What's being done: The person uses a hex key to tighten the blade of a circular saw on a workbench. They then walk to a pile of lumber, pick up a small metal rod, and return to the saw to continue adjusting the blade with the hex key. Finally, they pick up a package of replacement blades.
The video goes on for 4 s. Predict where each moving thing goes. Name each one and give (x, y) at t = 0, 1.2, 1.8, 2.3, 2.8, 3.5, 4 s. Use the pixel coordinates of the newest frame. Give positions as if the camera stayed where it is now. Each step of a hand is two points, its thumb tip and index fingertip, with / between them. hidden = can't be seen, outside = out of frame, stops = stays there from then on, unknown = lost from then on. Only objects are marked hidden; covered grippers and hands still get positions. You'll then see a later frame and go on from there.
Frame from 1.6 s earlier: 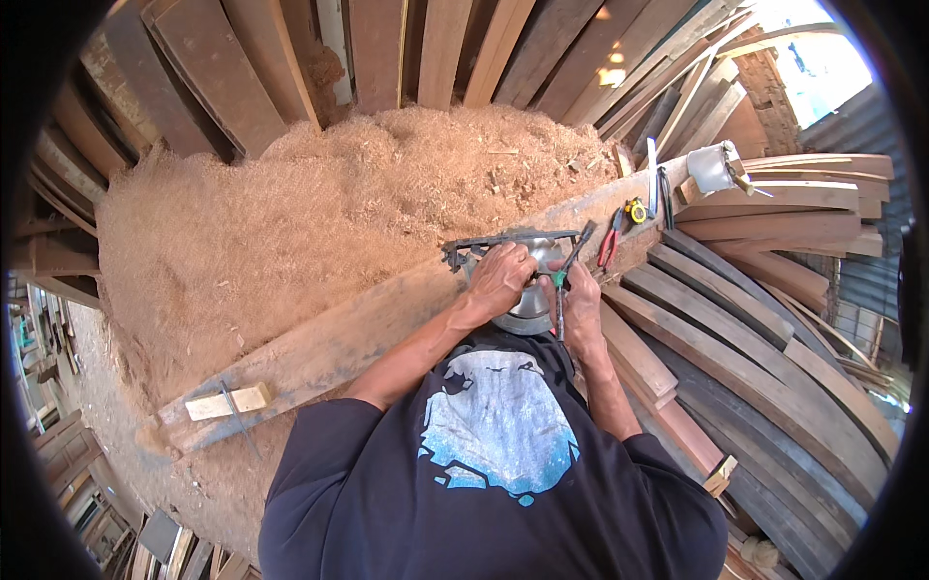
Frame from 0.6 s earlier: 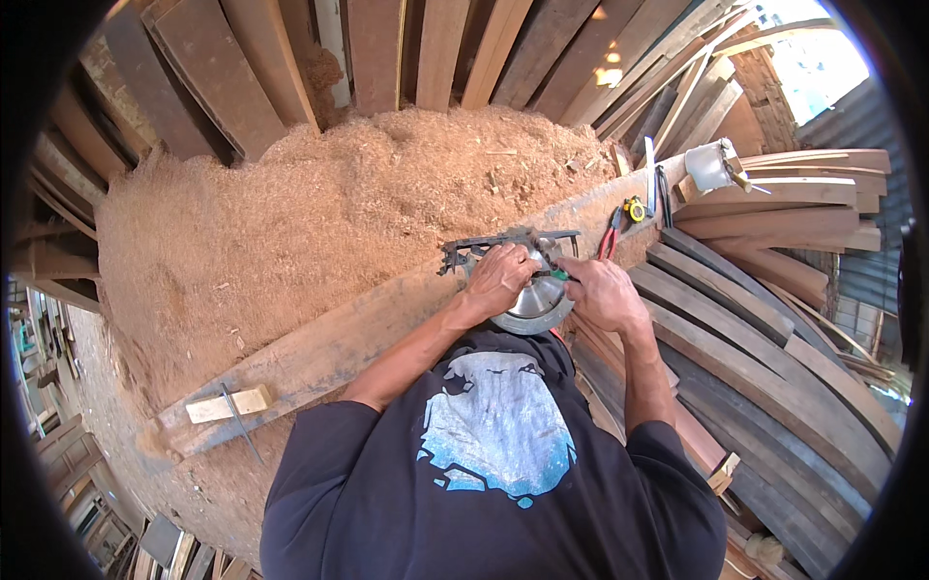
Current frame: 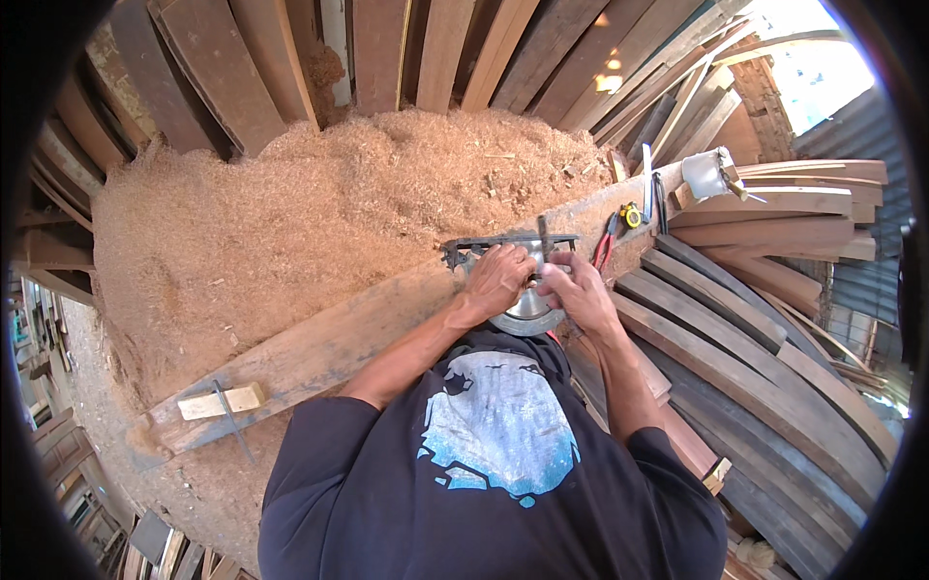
right hand: (547, 262)/(545, 271) (567, 283)/(573, 267) (579, 256)/(575, 230) (567, 288)/(562, 272) (572, 273)/(573, 250) (573, 285)/(569, 262) (553, 286)/(554, 266)

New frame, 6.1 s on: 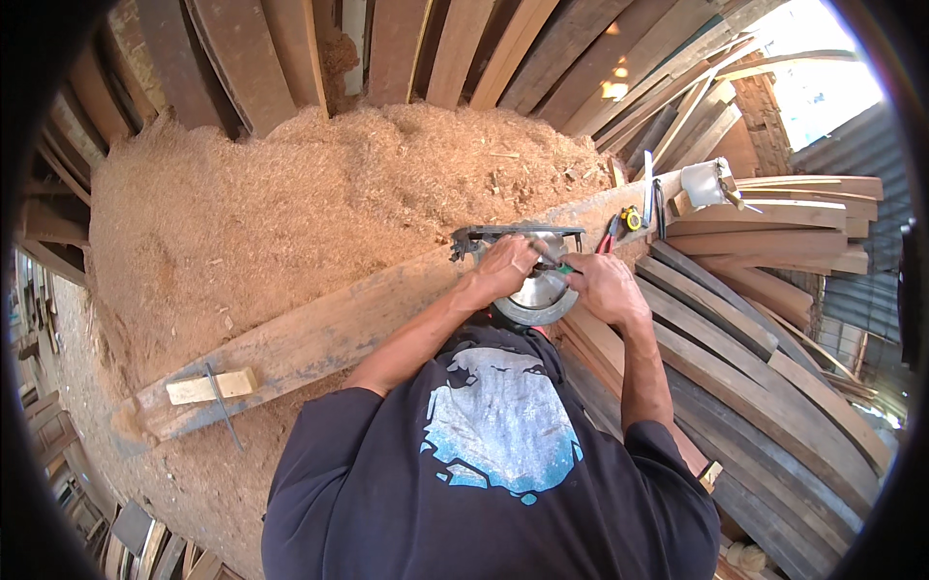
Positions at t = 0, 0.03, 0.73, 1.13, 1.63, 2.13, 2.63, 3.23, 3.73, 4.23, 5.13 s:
right hand: (572, 280)/(569, 267) (574, 279)/(570, 264) (568, 266)/(573, 267) (577, 268)/(565, 254) (561, 264)/(568, 267) (604, 251)/(616, 238) (587, 266)/(578, 249) (566, 270)/(564, 250) (567, 272)/(570, 260) (573, 274)/(576, 261) (590, 268)/(601, 264)

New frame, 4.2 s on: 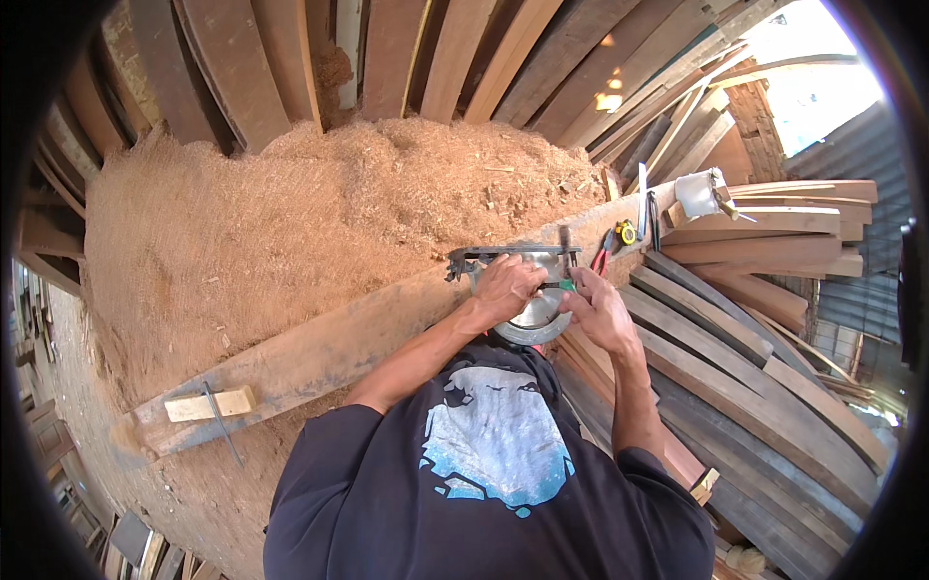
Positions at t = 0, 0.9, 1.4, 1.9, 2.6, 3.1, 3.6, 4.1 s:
right hand: (568, 294)/(571, 280) (584, 287)/(596, 282) (574, 303)/(558, 294) (571, 296)/(569, 285) (586, 297)/(592, 299) (571, 298)/(556, 290) (559, 289)/(565, 292) (579, 281)/(563, 263)

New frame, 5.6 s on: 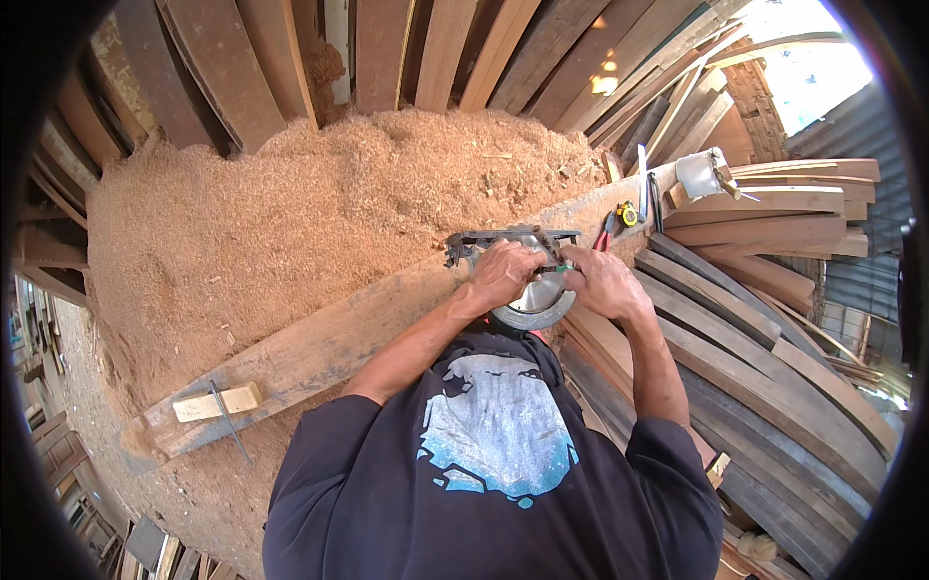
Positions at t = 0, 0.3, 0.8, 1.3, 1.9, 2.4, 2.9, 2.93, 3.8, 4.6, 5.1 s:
Y-shaped socket wrench with green hub: (562, 267) (552, 269) (568, 261) (592, 269) (610, 292) (616, 293) (611, 292) (611, 291) (636, 319) (649, 379) (644, 406)
left hand: (535, 279)/(541, 267) (532, 276)/(539, 263) (535, 279)/(540, 268) (526, 273)/(542, 258) (524, 273)/(536, 260) (542, 287)/(550, 268) (553, 274)/(552, 272) (551, 273)/(550, 271) (516, 267)/(517, 253) (514, 279)/(523, 270) (509, 269)/(514, 262)
right hand: (566, 276)/(565, 260) (573, 279)/(561, 266) (588, 271)/(584, 234) (590, 279)/(600, 271) (602, 292)/(606, 299) (607, 292)/(601, 299) (602, 288)/(591, 296) (601, 287)/(590, 297) (638, 314)/(623, 310) (653, 377)/(644, 370) (647, 406)/(640, 400)

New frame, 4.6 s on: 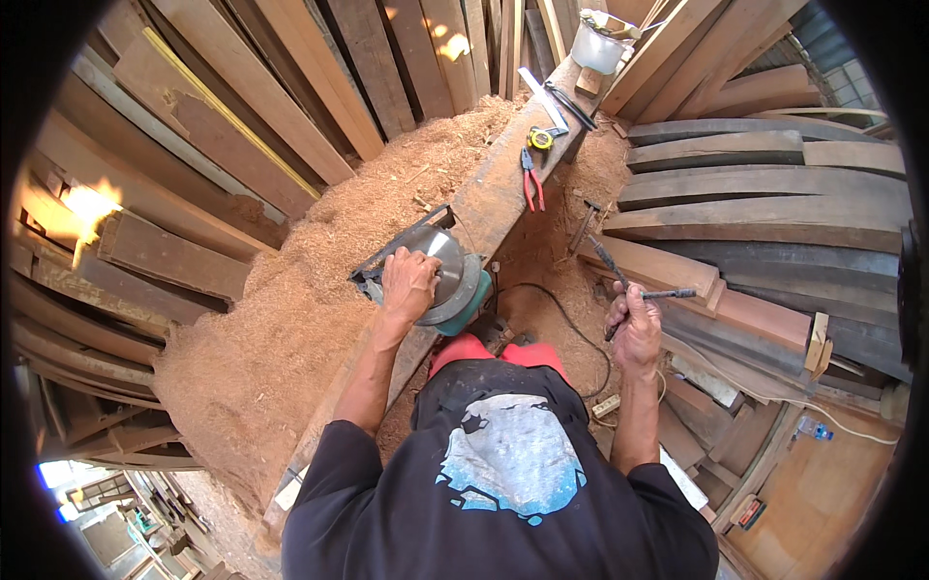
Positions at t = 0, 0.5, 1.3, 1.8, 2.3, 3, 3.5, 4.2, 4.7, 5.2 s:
Y-shaped socket wrench with green hub: (631, 293) (636, 328) (598, 493) (574, 537) (581, 547) outside outside outside outside outside
left hand: (437, 279)/(439, 266) (434, 272)/(433, 264) (531, 371)/(537, 365) (536, 443)/(540, 441) (548, 483)/(553, 480) (599, 517)/(597, 517) outside outside outside outside
right hand: (634, 288)/(620, 287) (638, 327)/(627, 323) (605, 496)/(599, 479) (580, 537)/(575, 527) (585, 547)/(582, 538) (555, 577)/(563, 574) outside outside outside outside

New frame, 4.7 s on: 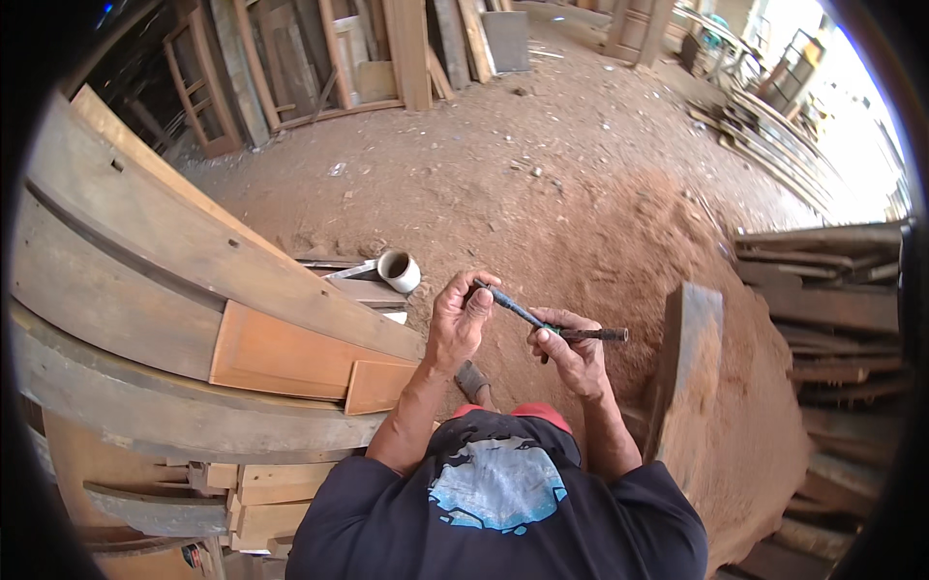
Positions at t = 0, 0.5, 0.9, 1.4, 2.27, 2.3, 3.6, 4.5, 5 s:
Y-shaped socket wrench with green hub: (550, 331) (441, 221) (448, 158) (431, 124) (342, 105) (338, 105) (311, 108) (340, 120) (370, 92)
left hand: (495, 295)/(502, 285) (369, 213)/(382, 204) (397, 137)/(411, 134) (386, 116)/(399, 115) (328, 141)/(321, 137) (325, 142)/(318, 137) (295, 115)/(289, 125) (305, 134)/(309, 133) (344, 103)/(358, 99)
right hand: (543, 328)/(535, 315) (425, 223)/(424, 215) (440, 162)/(429, 151) (431, 125)/(418, 118) (331, 105)/(325, 113) (328, 105)/(321, 113) (300, 111)/(291, 118) (338, 111)/(322, 120) (337, 101)/(346, 107)

